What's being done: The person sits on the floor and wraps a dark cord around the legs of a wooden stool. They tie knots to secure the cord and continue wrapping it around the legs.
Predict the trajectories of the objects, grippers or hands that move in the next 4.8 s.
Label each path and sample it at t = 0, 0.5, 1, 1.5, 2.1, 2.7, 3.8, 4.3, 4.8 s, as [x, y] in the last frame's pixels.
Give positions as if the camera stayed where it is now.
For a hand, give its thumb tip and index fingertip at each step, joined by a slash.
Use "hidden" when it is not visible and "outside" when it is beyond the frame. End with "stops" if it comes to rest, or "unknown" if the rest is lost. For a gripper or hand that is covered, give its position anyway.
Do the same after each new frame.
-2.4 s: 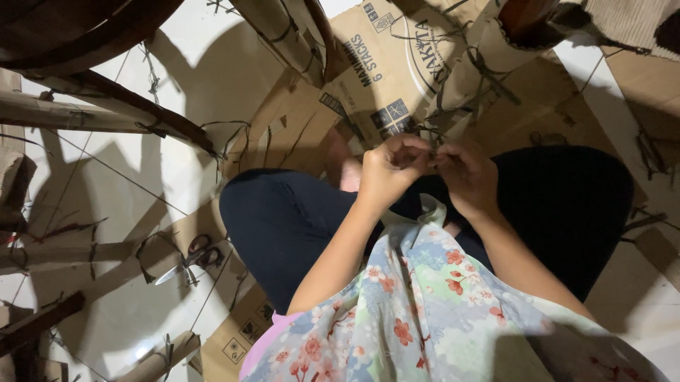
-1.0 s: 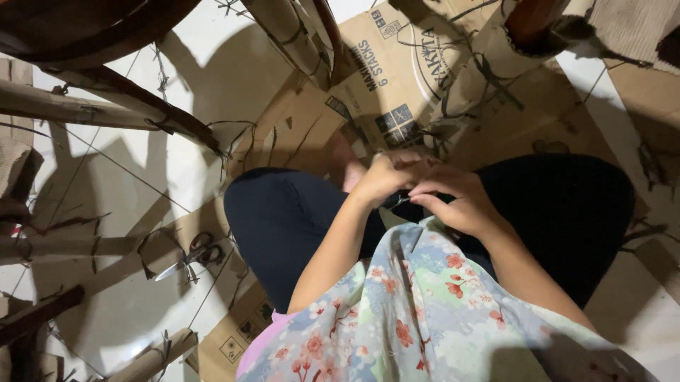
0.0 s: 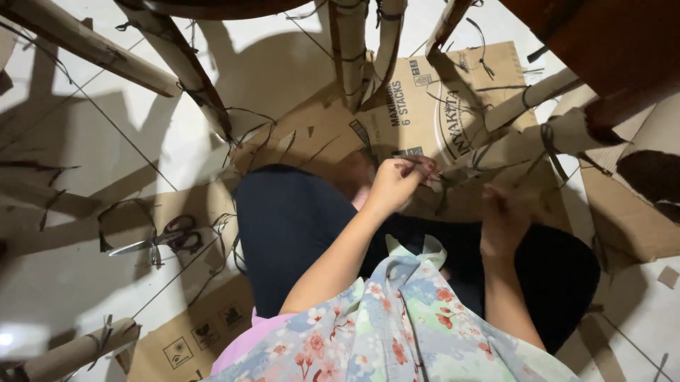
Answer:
wooden stool with cardboard-wrapped legs: [600, 58] [600, 58] [607, 16] [573, 3] [573, 41] [602, 36] [569, 24] [564, 11] [564, 11]
short dark cord: [444, 177] [442, 176] [470, 172] stops
short dark cord: hidden hidden hidden hidden hidden hidden [478, 91] [416, 63] [406, 68]
left hand: [432, 164]/[435, 169] [441, 178]/[438, 182] [398, 82]/[382, 85] [395, 55]/[394, 49] [411, 77]/[407, 61] [417, 133]/[397, 93] [384, 71]/[395, 61] [400, 50]/[408, 35] [395, 63]/[397, 54]
right hand: [487, 193]/[490, 187] [460, 173]/[461, 185] [457, 163]/[476, 148] [459, 164]/[479, 173] [486, 178]/[513, 162] [477, 205]/[482, 199] [483, 107]/[487, 107] [429, 70]/[425, 77] [424, 73]/[422, 71]

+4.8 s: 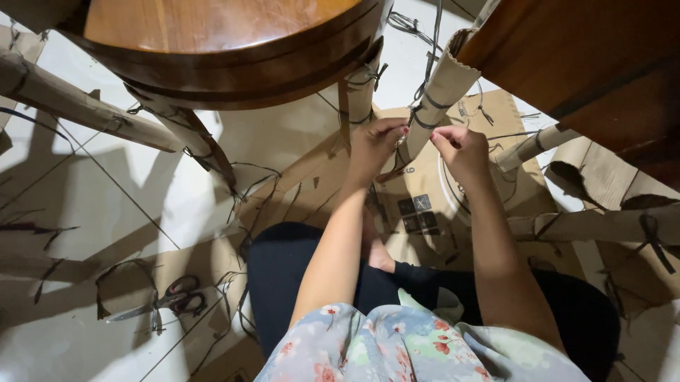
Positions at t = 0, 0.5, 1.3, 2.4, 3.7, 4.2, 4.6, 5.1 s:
short dark cord: [416, 133] [408, 131] [428, 165] [413, 163] [406, 154] [420, 145] [423, 155] [416, 151]
left hand: [406, 128]/[408, 121] [383, 124]/[393, 124] [419, 164]/[420, 169] [418, 159]/[421, 160] [393, 136]/[394, 143] [390, 131]/[390, 131] [413, 154]/[417, 140] [417, 157]/[416, 153]
right hand: [435, 136]/[432, 134] [432, 138]/[430, 133] [435, 178]/[429, 175] [420, 163]/[419, 158] [425, 166]/[419, 174] [455, 150]/[444, 158] [421, 160]/[424, 164] [418, 153]/[424, 150]

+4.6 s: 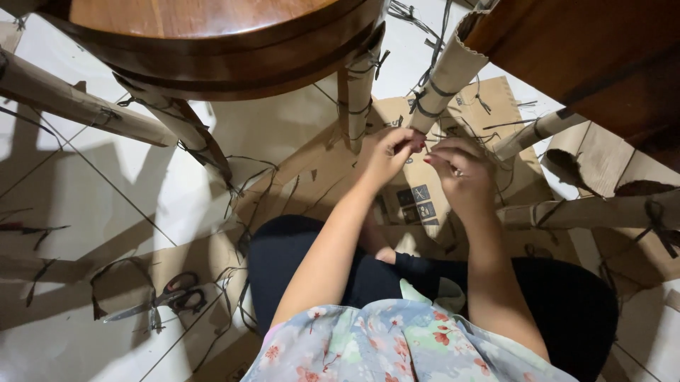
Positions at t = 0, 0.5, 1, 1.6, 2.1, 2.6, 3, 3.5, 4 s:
short dark cord: [426, 146] [418, 142] [419, 139] [413, 135] [412, 136] [411, 133] stops
left hand: [415, 146]/[419, 132] [418, 149]/[417, 144] [418, 141]/[420, 138] [421, 136]/[423, 134] [408, 124]/[408, 121] [413, 140]/[399, 114] [414, 150]/[396, 131] [414, 139]/[388, 127] [405, 137]/[393, 134]
right hand: [426, 152]/[429, 156] [422, 144]/[428, 141] [432, 148]/[427, 143] [421, 140]/[421, 144] [428, 142]/[417, 143] [425, 140]/[420, 143] [419, 146]/[419, 148] stops

